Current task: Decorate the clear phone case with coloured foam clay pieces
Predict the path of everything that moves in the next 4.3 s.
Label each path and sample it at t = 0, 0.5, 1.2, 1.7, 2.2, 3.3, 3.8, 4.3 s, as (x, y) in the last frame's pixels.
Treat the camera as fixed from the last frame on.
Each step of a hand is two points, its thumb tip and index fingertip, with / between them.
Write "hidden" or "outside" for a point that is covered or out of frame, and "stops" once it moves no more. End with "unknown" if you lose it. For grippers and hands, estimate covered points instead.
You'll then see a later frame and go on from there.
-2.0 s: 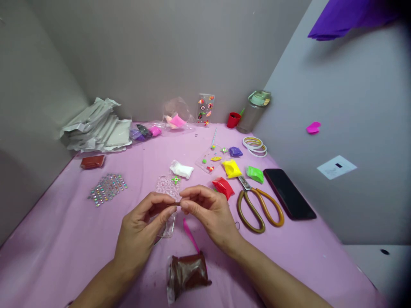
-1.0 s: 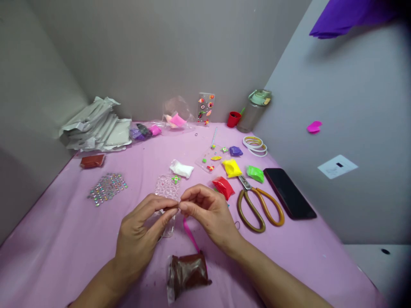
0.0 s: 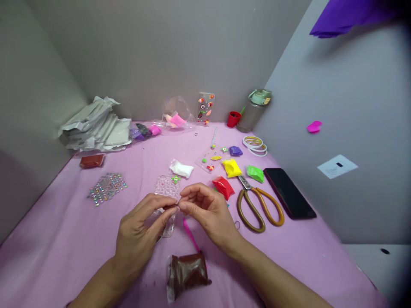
right hand: (176, 205)/(181, 197) (177, 204)/(181, 196) (176, 206)/(179, 196) (177, 205)/(179, 194) (183, 197)/(179, 195) (178, 203)/(180, 197) stops

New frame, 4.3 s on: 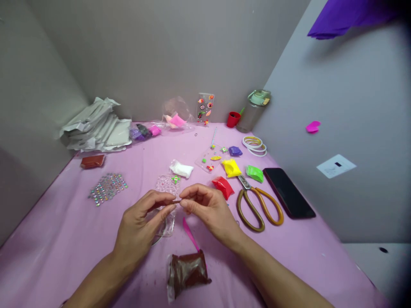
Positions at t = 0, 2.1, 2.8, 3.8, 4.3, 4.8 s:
small brown clay roll: (177, 202) hidden hidden hidden (182, 232) (182, 232)
clear phone case: (166, 207) (166, 207) (166, 207) (166, 207) (161, 206) (149, 203)
left hand: (175, 205)/(177, 202) (138, 218)/(170, 175) (129, 208)/(177, 188) (105, 183)/(121, 189) (159, 198)/(153, 180) (147, 193)/(148, 197)
right hand: (180, 202)/(182, 199) outside/(89, 208) (204, 196)/(183, 192) (185, 284)/(180, 289) (209, 195)/(202, 197) (225, 185)/(227, 194)

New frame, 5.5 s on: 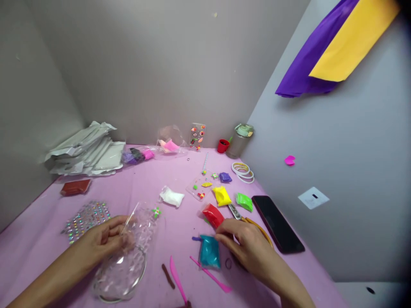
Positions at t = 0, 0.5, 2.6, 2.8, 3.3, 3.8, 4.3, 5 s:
clear phone case: (130, 248) (137, 226) (144, 204) (151, 211) (150, 208) (180, 224) (116, 190) (97, 185)
left hand: (133, 231)/(137, 219) (134, 222)/(138, 209) (145, 232)/(145, 214) (154, 244)/(155, 223) (152, 242)/(155, 221) (175, 272)/(181, 250) (126, 223)/(124, 197) (110, 221)/(113, 199)
right hand: (217, 233)/(219, 243) (212, 207)/(206, 206) (263, 197)/(261, 207) (262, 194)/(257, 197) (269, 184)/(263, 186) (256, 199)/(251, 202) (192, 236)/(187, 245) (132, 253)/(126, 256)

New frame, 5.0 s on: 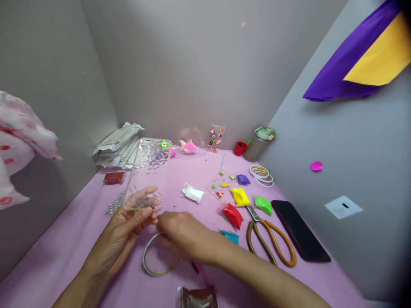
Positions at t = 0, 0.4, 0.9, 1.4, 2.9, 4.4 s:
clear phone case: (145, 175) (179, 202) (153, 240) stops
thin white tape roll: (161, 253) (221, 225) (178, 244) (151, 245) (175, 225) (175, 223)
left hand: (153, 206)/(152, 188) (172, 221)/(176, 209) (128, 263)/(127, 234) (134, 251)/(138, 256) (131, 249)/(129, 259) (130, 255)/(149, 248)
right hand: (164, 236)/(159, 238) (228, 216)/(223, 217) (172, 248)/(172, 253) (143, 251)/(139, 256) (159, 249)/(163, 253) (159, 254)/(165, 255)

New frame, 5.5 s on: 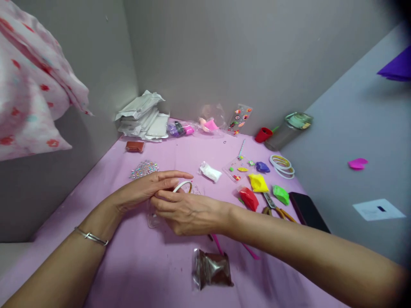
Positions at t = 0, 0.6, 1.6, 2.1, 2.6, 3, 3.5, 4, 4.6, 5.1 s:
thin white tape roll: (182, 192) (170, 187) (170, 186) (166, 185) (165, 188) (165, 189) (166, 188) (167, 188) (155, 168) (163, 174)
large scissors with yellow-brown handles: (273, 208) (277, 216) (333, 262) (227, 269) (206, 252) (199, 246) (200, 244) (208, 240) (232, 233) (282, 244)
left hand: (180, 181)/(191, 178) (169, 176)/(179, 173) (165, 177)/(175, 174) (166, 179)/(175, 172) (166, 183)/(175, 173) (166, 184)/(175, 174) (166, 186)/(175, 175) (164, 186)/(173, 175) (140, 166)/(144, 152) (154, 171)/(157, 160)
right hand: (169, 218)/(172, 218) (281, 229)/(274, 220) (326, 278)/(327, 243) (232, 286)/(225, 254) (207, 266)/(207, 237) (199, 260)/(201, 238) (201, 259)/(200, 242) (214, 260)/(206, 235) (236, 252)/(230, 223) (269, 243)/(263, 230)

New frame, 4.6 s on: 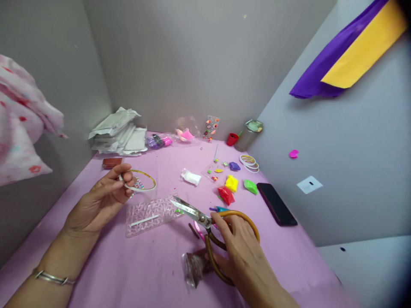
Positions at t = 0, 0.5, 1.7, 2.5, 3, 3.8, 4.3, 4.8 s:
clear phone case: (155, 215) (155, 215) (155, 215) (155, 215) (155, 215) (155, 220) (176, 205) (171, 205)
thin white tape roll: (138, 181) (148, 184) (153, 186) (177, 201) (170, 178) stops
large scissors with yellow-brown handles: (213, 226) (249, 224) (273, 233) stops
left hand: (124, 180)/(126, 167) (138, 183)/(140, 173) (143, 190)/(143, 177) (162, 203)/(166, 195) (158, 192)/(159, 175) (156, 222)/(162, 186) (188, 205)/(184, 206) (184, 201)/(180, 206)
right hand: (219, 242)/(211, 217) (241, 225)/(238, 217) (277, 246)/(277, 231) (202, 219)/(198, 206) (174, 186)/(172, 189) (195, 202)/(193, 206) (183, 221)/(188, 221) (183, 230)/(187, 226)

